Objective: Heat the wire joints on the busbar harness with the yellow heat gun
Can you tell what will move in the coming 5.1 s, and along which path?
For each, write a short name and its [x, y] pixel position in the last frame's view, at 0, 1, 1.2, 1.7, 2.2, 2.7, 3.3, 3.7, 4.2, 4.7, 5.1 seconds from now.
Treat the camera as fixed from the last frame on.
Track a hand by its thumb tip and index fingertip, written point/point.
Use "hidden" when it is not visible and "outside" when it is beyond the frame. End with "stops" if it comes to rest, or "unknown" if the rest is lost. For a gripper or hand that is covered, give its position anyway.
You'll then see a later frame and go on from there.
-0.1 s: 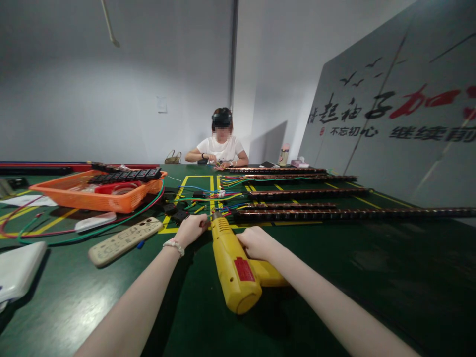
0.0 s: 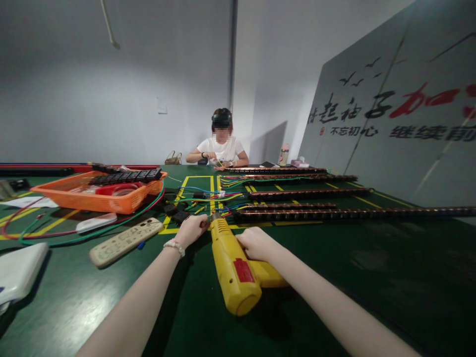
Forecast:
yellow heat gun: [237, 268] [229, 275] [225, 281] [226, 276] [224, 275] [230, 259] [236, 253] [227, 273] [230, 264] [239, 252] [239, 253]
right hand: [243, 249]/[240, 247] [238, 255]/[236, 251] [233, 259]/[230, 254] [236, 255]/[233, 252] [235, 255]/[233, 251] [241, 245]/[240, 241] [246, 240]/[244, 238] [236, 253]/[233, 250] [240, 247]/[237, 245] [249, 238]/[246, 238] [249, 240]/[244, 239]

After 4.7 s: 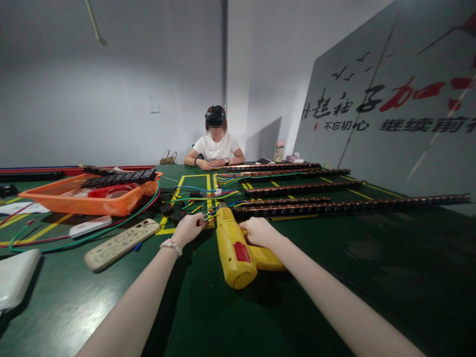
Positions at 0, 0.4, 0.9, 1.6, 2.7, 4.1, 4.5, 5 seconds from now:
yellow heat gun: [237, 249] [237, 249] [238, 271] [228, 267] [241, 252] [226, 266] [227, 262] [226, 255]
left hand: [206, 223]/[199, 227] [206, 216]/[201, 224] [204, 214]/[202, 216] [202, 216]/[203, 220] [207, 218]/[202, 224] stops
right hand: [247, 234]/[243, 234] [247, 236]/[242, 236] [247, 251]/[241, 250] [237, 247]/[214, 222] [251, 235]/[232, 212] [229, 320]/[223, 242] [236, 307]/[224, 237] [226, 306]/[226, 235]

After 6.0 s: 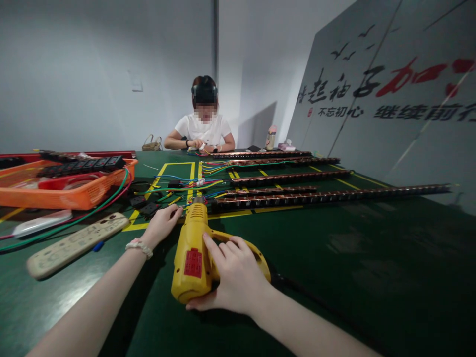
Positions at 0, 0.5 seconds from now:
yellow heat gun: [196, 253] [191, 266]
right hand: [187, 316]/[205, 234] [186, 334]/[201, 250]

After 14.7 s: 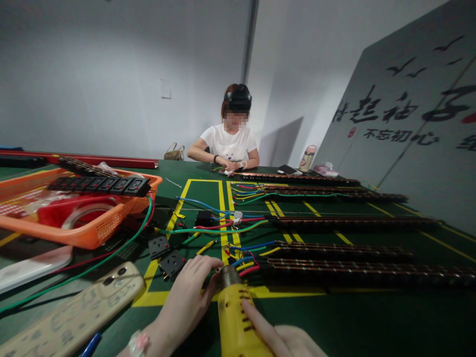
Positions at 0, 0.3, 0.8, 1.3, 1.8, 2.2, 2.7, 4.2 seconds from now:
left hand: [217, 274]/[222, 270] [216, 272]/[223, 271] [217, 272]/[222, 271] [221, 262]/[220, 260] [222, 262]/[221, 256] [222, 266]/[220, 255] [219, 260]/[217, 257] [219, 256]/[217, 266]

